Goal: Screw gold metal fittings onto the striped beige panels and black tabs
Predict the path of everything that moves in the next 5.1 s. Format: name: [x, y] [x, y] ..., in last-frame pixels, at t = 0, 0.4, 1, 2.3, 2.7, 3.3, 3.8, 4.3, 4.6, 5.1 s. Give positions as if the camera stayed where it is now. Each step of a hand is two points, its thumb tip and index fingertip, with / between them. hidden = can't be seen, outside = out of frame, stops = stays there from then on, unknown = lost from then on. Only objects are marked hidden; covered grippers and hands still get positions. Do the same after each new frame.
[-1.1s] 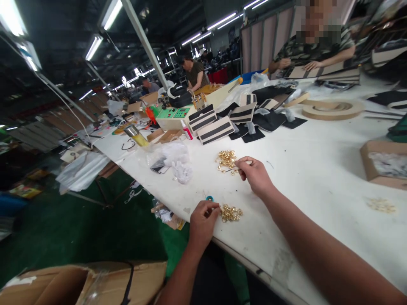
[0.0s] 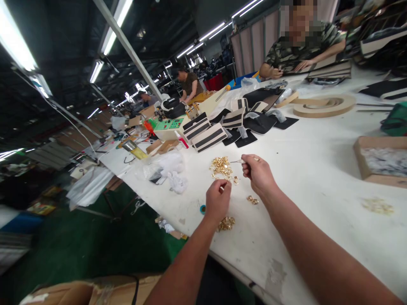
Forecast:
small screwdriver with pale handle: [245, 160] [208, 200] [208, 203] [239, 159] [245, 156] [234, 166] [210, 200] [212, 204] [212, 203] [205, 197]
gold metal fitting: [227, 180] [200, 213] [200, 212] [220, 220] hidden hidden hidden hidden hidden hidden
left hand: [229, 184]/[230, 185] [200, 216]/[202, 214] [200, 216]/[202, 213] [220, 220]/[221, 221] [248, 200]/[251, 198] [245, 203]/[247, 205] [194, 217]/[196, 214] [190, 217]/[192, 218] [191, 215]/[191, 214] [194, 216]/[193, 214]
right hand: [240, 157]/[244, 162] [200, 200]/[207, 203] [200, 202]/[206, 206] [228, 159]/[235, 169] [234, 153]/[240, 164] [225, 165]/[231, 172] [204, 202]/[208, 201] [205, 208]/[209, 208] [205, 207]/[209, 207] [199, 198]/[205, 199]

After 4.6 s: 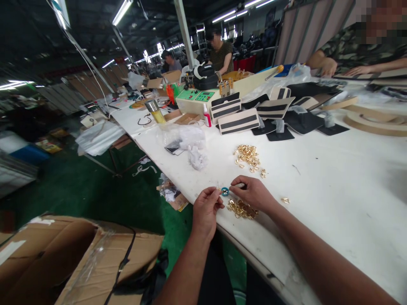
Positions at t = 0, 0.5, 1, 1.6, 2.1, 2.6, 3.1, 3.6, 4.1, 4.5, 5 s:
small screwdriver with pale handle: [238, 186] [240, 178] [239, 181] [241, 180] [288, 153] [296, 150] [286, 154] [246, 178] [238, 183] [239, 184] [241, 185]
gold metal fitting: [218, 189] [222, 191] [223, 192] [230, 196] [257, 208] hidden hidden hidden hidden hidden hidden
left hand: [221, 191]/[216, 190] [223, 193]/[218, 191] [224, 194]/[219, 192] [232, 198]/[229, 196] [256, 208]/[259, 206] [291, 198]/[288, 199] [281, 202]/[279, 205] [224, 193]/[219, 192] [218, 190]/[217, 193] [220, 191]/[218, 193] [223, 193]/[221, 193]
right hand: [231, 187]/[233, 189] [235, 177]/[236, 180] [232, 180]/[235, 184] [235, 174]/[243, 185] [279, 146]/[279, 158] [295, 140]/[295, 153] [284, 146]/[286, 157] [243, 172]/[244, 176] [230, 185]/[232, 186] [230, 184]/[233, 186] [231, 182]/[236, 189]

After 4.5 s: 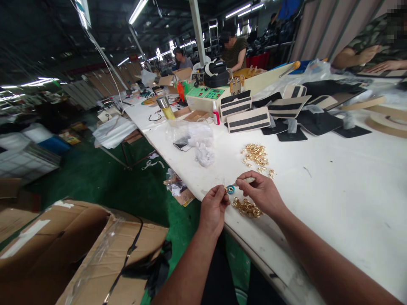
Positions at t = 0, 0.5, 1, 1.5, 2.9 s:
small screwdriver with pale handle: [245, 181] [247, 182] [251, 181] [278, 159] [229, 171]
gold metal fitting: [226, 188] [228, 189] [235, 191] [255, 205] hidden
crumpled white cloth: [205, 156] [205, 156] [205, 156] [205, 156] [199, 164]
left hand: [226, 187]/[224, 189] [229, 189]/[226, 189] [235, 192]/[230, 190] [256, 207]/[253, 204] [193, 172]/[196, 172]
right hand: [236, 181]/[239, 183] [237, 179]/[242, 187] [245, 185]/[246, 185] [271, 161]/[269, 160] [227, 178]/[228, 172]

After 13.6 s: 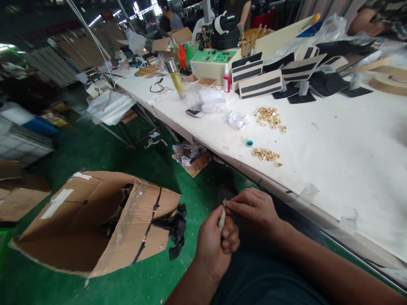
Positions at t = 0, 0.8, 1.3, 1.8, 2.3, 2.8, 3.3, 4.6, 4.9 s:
small screwdriver with pale handle: [222, 219] [213, 222] [216, 219] [225, 221] [232, 222] [232, 226] [233, 224] [239, 227] [244, 230]
small thin metal blade: [226, 202] [220, 202] [225, 203] [230, 203] [232, 206] [235, 208] [242, 205] stops
left hand: [224, 205]/[225, 217] [215, 208]/[219, 217] [219, 210]/[223, 220] [226, 203]/[228, 218] [237, 211]/[238, 223] [234, 208]/[235, 224] [236, 205]/[237, 221] [243, 207]/[241, 222] [245, 211]/[247, 224]
right hand: [232, 205]/[228, 207] [230, 207]/[220, 208] [234, 195]/[231, 196] [238, 210]/[229, 210] [240, 193]/[237, 195] [241, 216]/[235, 213] [253, 210]/[247, 209] [250, 216]/[245, 216] [253, 198]/[250, 201]

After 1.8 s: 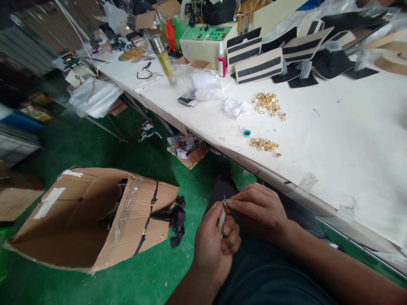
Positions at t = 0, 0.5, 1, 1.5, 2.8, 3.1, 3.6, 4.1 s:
small screwdriver with pale handle: [221, 219] [229, 221] [229, 225] [229, 223] [236, 225] [242, 228] [240, 226] [239, 227]
small thin metal blade: [226, 201] [229, 203] [232, 205] [240, 203] [241, 205] [242, 205] [244, 204] hidden
left hand: [223, 200]/[225, 215] [234, 210]/[235, 221] [231, 206]/[232, 222] [233, 202]/[235, 219] [241, 204]/[239, 219] [243, 209]/[245, 221] [242, 205]/[241, 220] [243, 209]/[244, 217]
right hand: [236, 207]/[225, 208] [237, 188]/[234, 189] [238, 213]/[232, 210] [251, 207]/[245, 207] [248, 214]/[243, 214] [251, 192]/[247, 195] [252, 213]/[246, 214] [259, 195]/[253, 194]

